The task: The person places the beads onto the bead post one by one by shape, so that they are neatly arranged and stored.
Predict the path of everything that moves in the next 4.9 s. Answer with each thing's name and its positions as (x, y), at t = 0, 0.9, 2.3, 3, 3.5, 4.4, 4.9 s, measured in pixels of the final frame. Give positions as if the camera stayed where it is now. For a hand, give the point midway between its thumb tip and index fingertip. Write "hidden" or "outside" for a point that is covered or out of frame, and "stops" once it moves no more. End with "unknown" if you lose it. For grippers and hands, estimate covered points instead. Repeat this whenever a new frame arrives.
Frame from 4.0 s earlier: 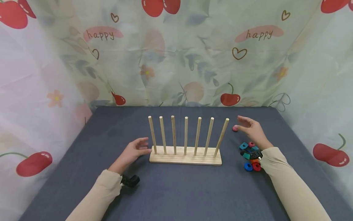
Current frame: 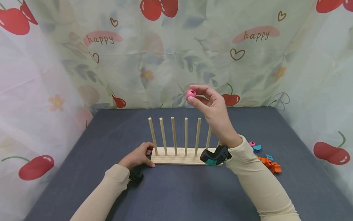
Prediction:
pink round bead: (191, 95) (172, 114) (175, 139) (176, 150) (176, 153) stops
right hand: (189, 95) (170, 113) (173, 137) (175, 146) (175, 148) (176, 150) (186, 158)

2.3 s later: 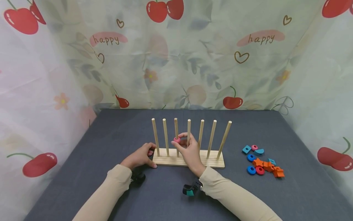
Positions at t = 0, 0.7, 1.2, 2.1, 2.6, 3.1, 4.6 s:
pink round bead: (177, 140) (178, 151) (178, 154) stops
right hand: (175, 138) (177, 147) (178, 149) (178, 151) (188, 159) (219, 149) (248, 145)

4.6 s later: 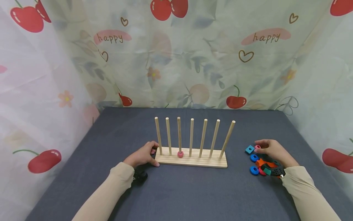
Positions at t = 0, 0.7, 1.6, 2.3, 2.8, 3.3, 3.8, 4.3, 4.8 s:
pink round bead: (258, 147) (257, 147) (248, 117) (211, 100) (188, 110) (180, 115) (179, 117) (179, 127) (180, 146)
right hand: (251, 145) (251, 145) (243, 115) (208, 101) (187, 111) (179, 116) (179, 116) (179, 126) (180, 143)

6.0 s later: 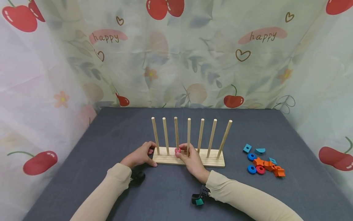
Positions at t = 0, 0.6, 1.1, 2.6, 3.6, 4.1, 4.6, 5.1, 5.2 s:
light blue semicircular bead: (247, 148) (247, 148) (247, 148) (247, 148) (251, 139) (252, 122) (244, 112) (226, 106) (220, 106)
right hand: (178, 149) (184, 153) (196, 163) (242, 143) (246, 137) (247, 121) (240, 111) (222, 108) (216, 107)

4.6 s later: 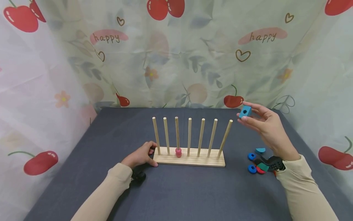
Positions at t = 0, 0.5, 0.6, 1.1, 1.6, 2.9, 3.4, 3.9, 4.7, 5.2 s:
light blue semicircular bead: (245, 112) (227, 106) (221, 106) (198, 112) (191, 117) (189, 139) (189, 148) (188, 152) stops
right hand: (241, 111) (223, 108) (218, 107) (199, 112) (190, 117) (189, 136) (189, 145) (189, 149) stops

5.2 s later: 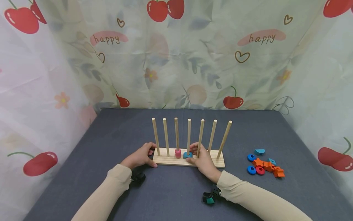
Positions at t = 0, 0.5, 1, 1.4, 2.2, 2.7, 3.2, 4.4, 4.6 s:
light blue semicircular bead: (260, 151) (260, 151) (260, 151) (260, 151) (260, 151) (261, 150) (260, 151) (256, 140) (254, 136)
right hand: (188, 151) (195, 155) (214, 152) (246, 131) (258, 139) (254, 145) (252, 147) (249, 133) (247, 129)

